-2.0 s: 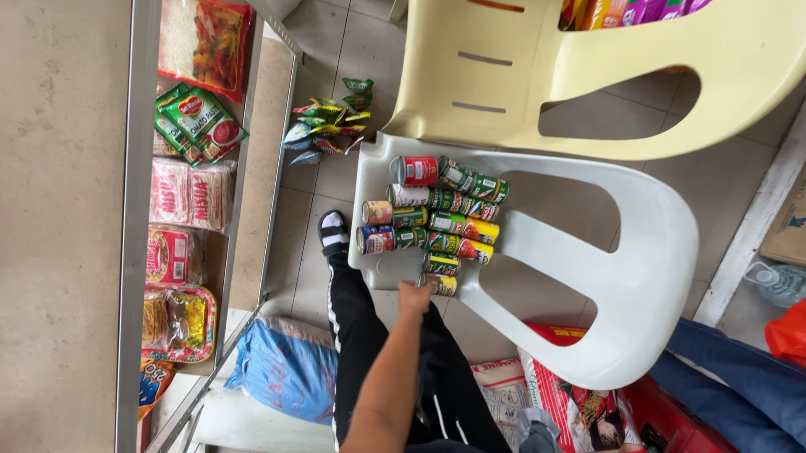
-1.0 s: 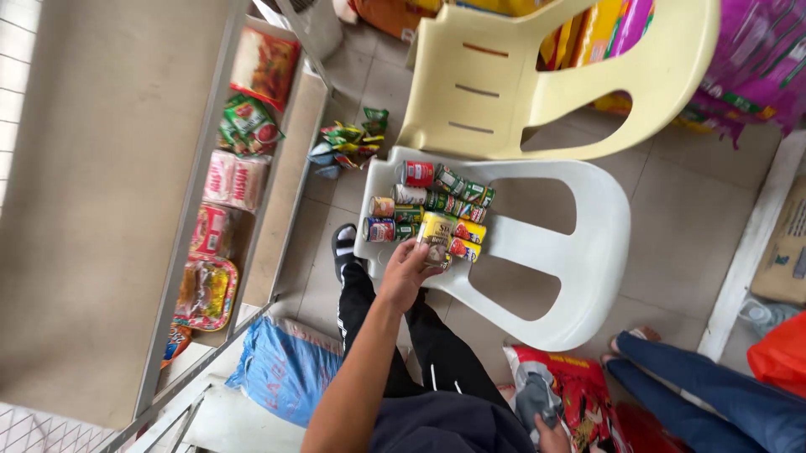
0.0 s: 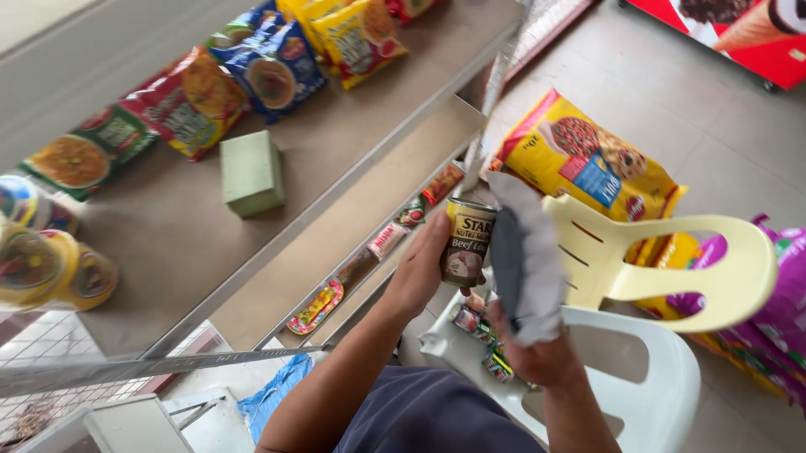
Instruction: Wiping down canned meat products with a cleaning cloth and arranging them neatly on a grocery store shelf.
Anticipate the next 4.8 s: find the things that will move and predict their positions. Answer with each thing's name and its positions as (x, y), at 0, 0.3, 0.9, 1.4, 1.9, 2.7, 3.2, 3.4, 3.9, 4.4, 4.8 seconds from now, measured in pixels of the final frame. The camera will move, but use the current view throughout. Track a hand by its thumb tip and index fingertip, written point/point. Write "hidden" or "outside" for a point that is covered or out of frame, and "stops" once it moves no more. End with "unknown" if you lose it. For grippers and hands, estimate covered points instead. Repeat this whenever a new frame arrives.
yellow Star beef loaf can: (467, 242) (435, 245) (369, 254) (387, 233) (407, 229) (389, 238) (375, 251) (377, 248) (381, 239) (386, 230) (430, 220)
grey cleaning cloth: (524, 258) (405, 265) (344, 192) (373, 158) (416, 147) (394, 177) (372, 195) (329, 221) (337, 211) (398, 155) (464, 135)
left hand: (439, 216)/(472, 220) (430, 269)/(430, 213) (347, 225)/(353, 195) (363, 213)/(377, 193) (385, 208)/(398, 183) (359, 217)/(379, 203) (351, 211)/(361, 191) (348, 217)/(348, 189) (358, 214)/(353, 190) (371, 209)/(382, 193) (408, 196)/(421, 180)
right hand: (491, 308)/(508, 255) (393, 335)/(405, 233) (335, 234)/(353, 160) (360, 200)/(390, 129) (394, 188)/(439, 123) (384, 212)/(397, 160) (359, 235)/(362, 164) (335, 239)/(350, 156) (336, 230)/(359, 155) (377, 195)/(411, 131) (430, 181)/(476, 125)

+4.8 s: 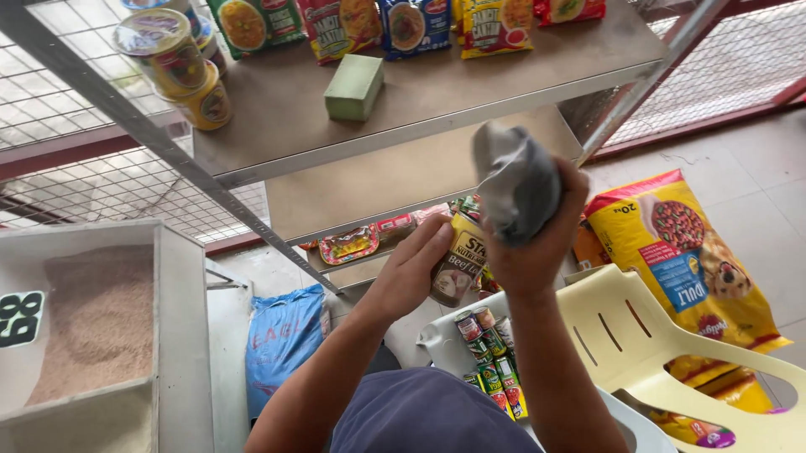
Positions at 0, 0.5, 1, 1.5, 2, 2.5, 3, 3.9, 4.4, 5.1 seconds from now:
yellow Star beef loaf can: (460, 260) (496, 262) hidden hidden hidden (437, 256) (473, 248) hidden hidden hidden
grey cleaning cloth: (516, 184) (558, 218) (518, 182) (445, 136) (431, 144) (458, 197) (525, 190) (479, 250) (492, 254) (490, 233)
left hand: (443, 231)/(459, 218) (492, 228)/(513, 234) (488, 200)/(509, 195) (458, 153)/(478, 155) (437, 161)/(459, 151) (434, 206)/(450, 191) (458, 218)/(478, 213) (484, 263)/(491, 241) (482, 264)/(498, 243) (470, 238)/(490, 230)
right hand: (470, 222)/(532, 175) (516, 225)/(591, 190) (491, 189)/(560, 155) (431, 151)/(516, 94) (423, 164)/(474, 101) (433, 215)/(479, 155) (490, 213)/(541, 176) (457, 267)/(514, 213) (468, 272)/(522, 219) (447, 264)/(552, 202)

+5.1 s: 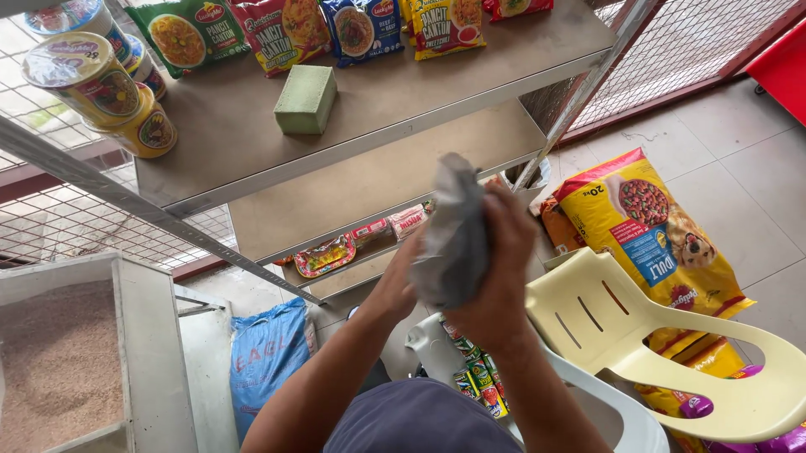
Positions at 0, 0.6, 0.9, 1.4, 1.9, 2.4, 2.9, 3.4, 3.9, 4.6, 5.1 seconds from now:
yellow Star beef loaf can: hidden (441, 272) (439, 274) (436, 278) (425, 268) (432, 255) (451, 273) (435, 252) hidden hidden (408, 244)
grey cleaning cloth: (452, 235) (486, 233) (422, 256) (471, 226) (477, 234) (462, 251) (505, 223) (462, 260) (433, 255) (404, 243) (457, 199)
left hand: (438, 240)/(459, 229) (425, 245)/(451, 228) (427, 268)/(434, 223) (412, 241)/(441, 230) (392, 227)/(431, 229) (407, 234)/(451, 229) (415, 234)/(467, 237) (422, 232)/(460, 231) (411, 246)/(432, 230) (377, 229)/(392, 208) (366, 209)/(421, 207)
right hand: (412, 272)/(511, 198) (439, 259)/(485, 206) (411, 277)/(463, 209) (422, 259)/(476, 200) (429, 255)/(496, 197) (427, 289)/(506, 200) (476, 266)/(505, 228) (449, 288)/(500, 224) (425, 297)/(463, 219) (404, 277)/(432, 194) (437, 229)/(452, 194)

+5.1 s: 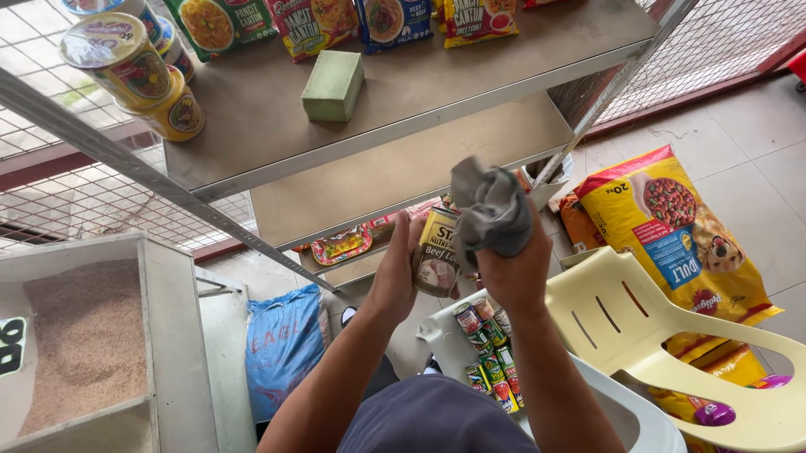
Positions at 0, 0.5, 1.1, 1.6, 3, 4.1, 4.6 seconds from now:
yellow Star beef loaf can: (438, 252) (462, 252) (444, 269) (432, 277) (434, 280) (411, 276) hidden
grey cleaning cloth: (491, 209) (527, 215) (497, 213) (470, 224) (466, 230) (443, 219) (407, 246)
left hand: (397, 214)/(452, 214) (428, 221)/(475, 224) (425, 234)/(460, 233) (428, 244)/(452, 236) (420, 240)/(451, 239) (403, 241)/(425, 238) (398, 239)/(423, 226)
right hand: (469, 239)/(487, 203) (487, 267)/(500, 239) (461, 277)/(481, 231) (458, 256)/(488, 202) (455, 264)/(479, 216) (430, 261)/(460, 199) (417, 294)/(438, 203)

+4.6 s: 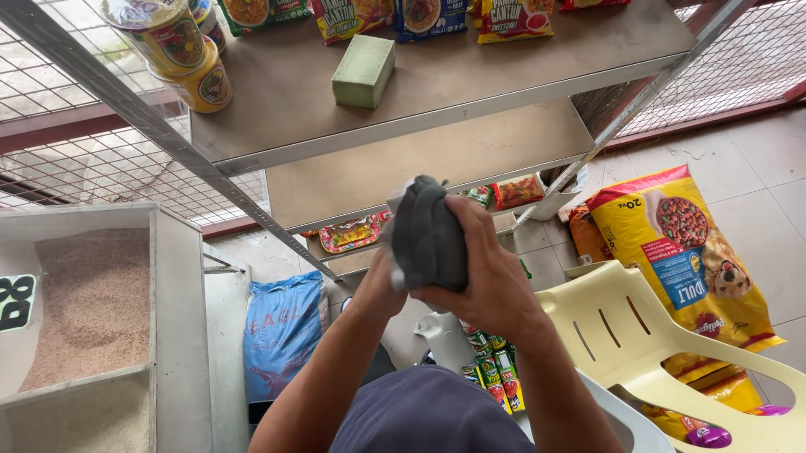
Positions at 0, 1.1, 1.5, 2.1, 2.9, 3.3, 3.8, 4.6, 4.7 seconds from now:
yellow Star beef loaf can: hidden (427, 271) (407, 261) (410, 263) (399, 293) (396, 285) (394, 276) (401, 268) (401, 268)
grey cleaning cloth: (426, 237) (464, 204) (431, 223) (436, 218) (408, 245) (380, 253) (408, 233) (413, 216) (379, 251)
left hand: (414, 230)/(439, 220) (425, 234)/(433, 227) (396, 221)/(414, 217) (387, 219)/(416, 216) (379, 226)/(397, 217) (379, 230)/(393, 217) (375, 228)/(395, 221) (378, 225)/(404, 220) (373, 223)/(398, 215)
right hand: (431, 285)/(461, 195) (447, 240)/(482, 194) (431, 248)/(455, 193) (426, 256)/(438, 195) (417, 263)/(434, 198) (400, 286)/(415, 195) (404, 277)/(416, 204) (414, 247)/(430, 193) (404, 273)/(419, 192)

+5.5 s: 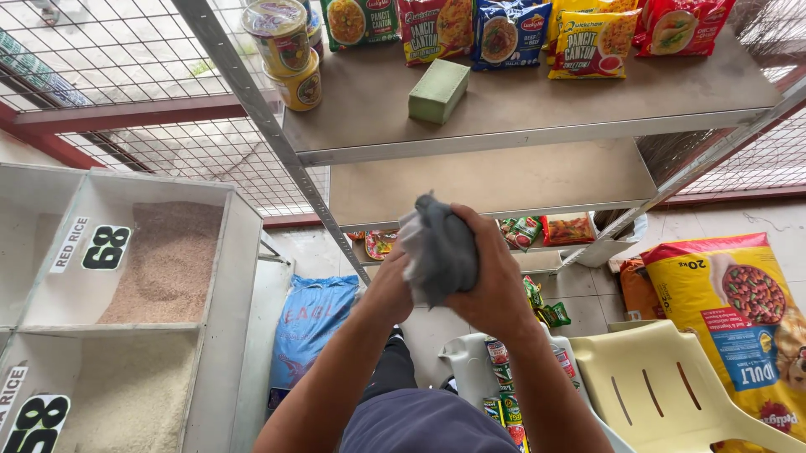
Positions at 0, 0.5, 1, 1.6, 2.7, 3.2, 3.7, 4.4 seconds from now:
yellow Star beef loaf can: (451, 271) (454, 272) (483, 290) (520, 312) (515, 299) (507, 301) (504, 291) (510, 279)
grey cleaning cloth: (437, 252) (489, 221) (494, 273) (575, 280) (566, 269) (543, 260) (548, 261) (565, 256)
left hand: (434, 248)/(445, 235) (441, 235)/(458, 232) (491, 256)/(504, 247) (533, 275)/(547, 266) (530, 258)/(541, 258) (511, 247)/(532, 252) (508, 246)/(521, 250) (532, 303)/(528, 259)
right hand: (442, 286)/(464, 206) (477, 251)/(502, 208) (496, 299)/(552, 231) (556, 299)/(606, 256) (556, 286)/(611, 237) (521, 295)/(577, 234) (515, 287)/(555, 232) (555, 269)/(559, 253)

